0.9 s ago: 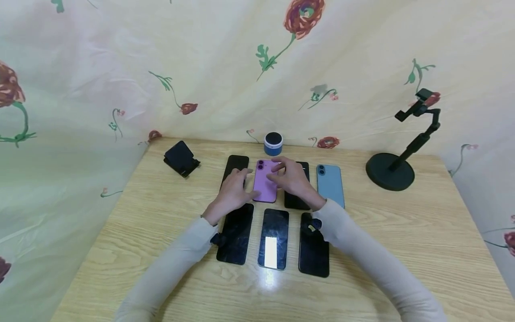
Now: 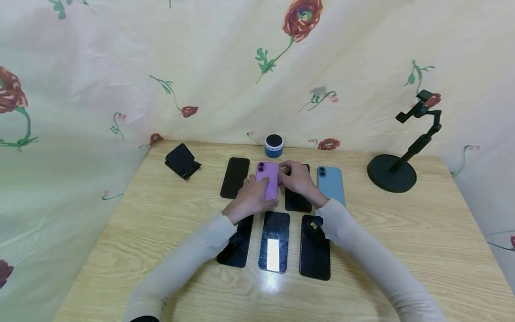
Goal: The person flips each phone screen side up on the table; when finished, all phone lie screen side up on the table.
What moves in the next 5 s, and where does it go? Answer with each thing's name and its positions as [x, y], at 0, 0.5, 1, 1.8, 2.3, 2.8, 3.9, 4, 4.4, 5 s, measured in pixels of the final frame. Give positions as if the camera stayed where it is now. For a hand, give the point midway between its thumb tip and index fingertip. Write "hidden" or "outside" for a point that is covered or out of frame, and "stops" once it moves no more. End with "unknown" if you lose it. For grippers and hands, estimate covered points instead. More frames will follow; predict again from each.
left hand: [280, 189] [282, 190] [282, 190] [281, 195] [282, 189] [283, 186] [281, 181] [281, 182] [278, 179] [269, 178]

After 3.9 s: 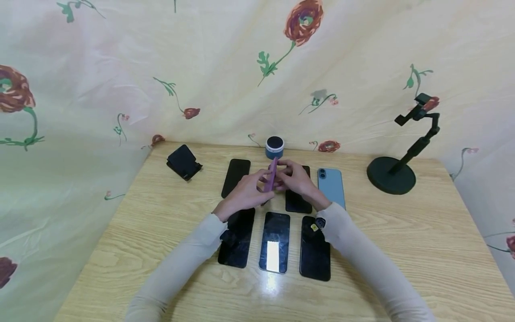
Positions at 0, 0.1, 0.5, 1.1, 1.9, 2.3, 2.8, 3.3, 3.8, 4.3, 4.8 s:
left hand: [281, 183] [282, 183] [278, 180] [270, 179] [264, 183] [264, 184] [264, 184] [266, 184] [280, 185] [298, 187] [307, 191]
right hand: [285, 167] [284, 168] [284, 173] [282, 178] [282, 178] [281, 178] [282, 177] [286, 176] [296, 176] [309, 178] [318, 174]

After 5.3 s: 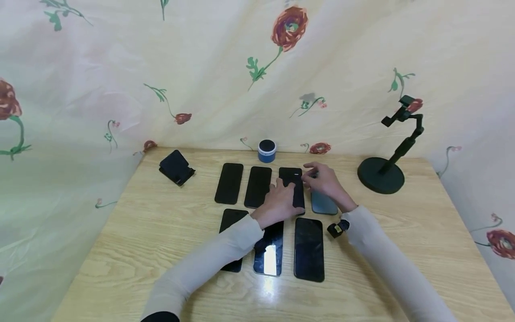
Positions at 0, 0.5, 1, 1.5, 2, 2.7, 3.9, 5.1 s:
left hand: [307, 196] [310, 199] [310, 199] [310, 198] [311, 199] [311, 194] [308, 190] [295, 183]
right hand: [312, 171] [309, 170] [307, 169] [307, 170] [307, 169] [307, 167] [310, 170] [306, 182]

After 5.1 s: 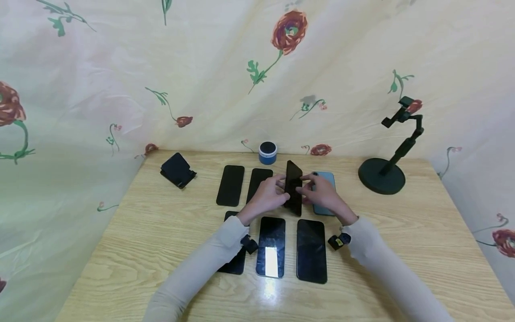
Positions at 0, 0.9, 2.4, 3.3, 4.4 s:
left hand: [296, 185] [290, 190] [298, 190] [324, 195] [344, 203]
right hand: [307, 183] [309, 185] [315, 184] [341, 184] [343, 173]

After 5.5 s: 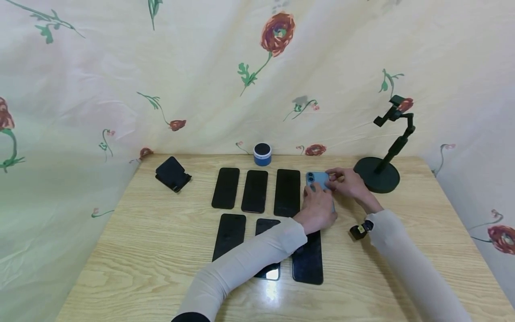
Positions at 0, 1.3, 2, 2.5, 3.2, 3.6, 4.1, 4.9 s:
left hand: [340, 204] [345, 199] [343, 194] [339, 192] [329, 192] [323, 195] [320, 197] [322, 206]
right hand: [335, 178] [340, 173] [341, 175] [336, 183] [338, 189] stops

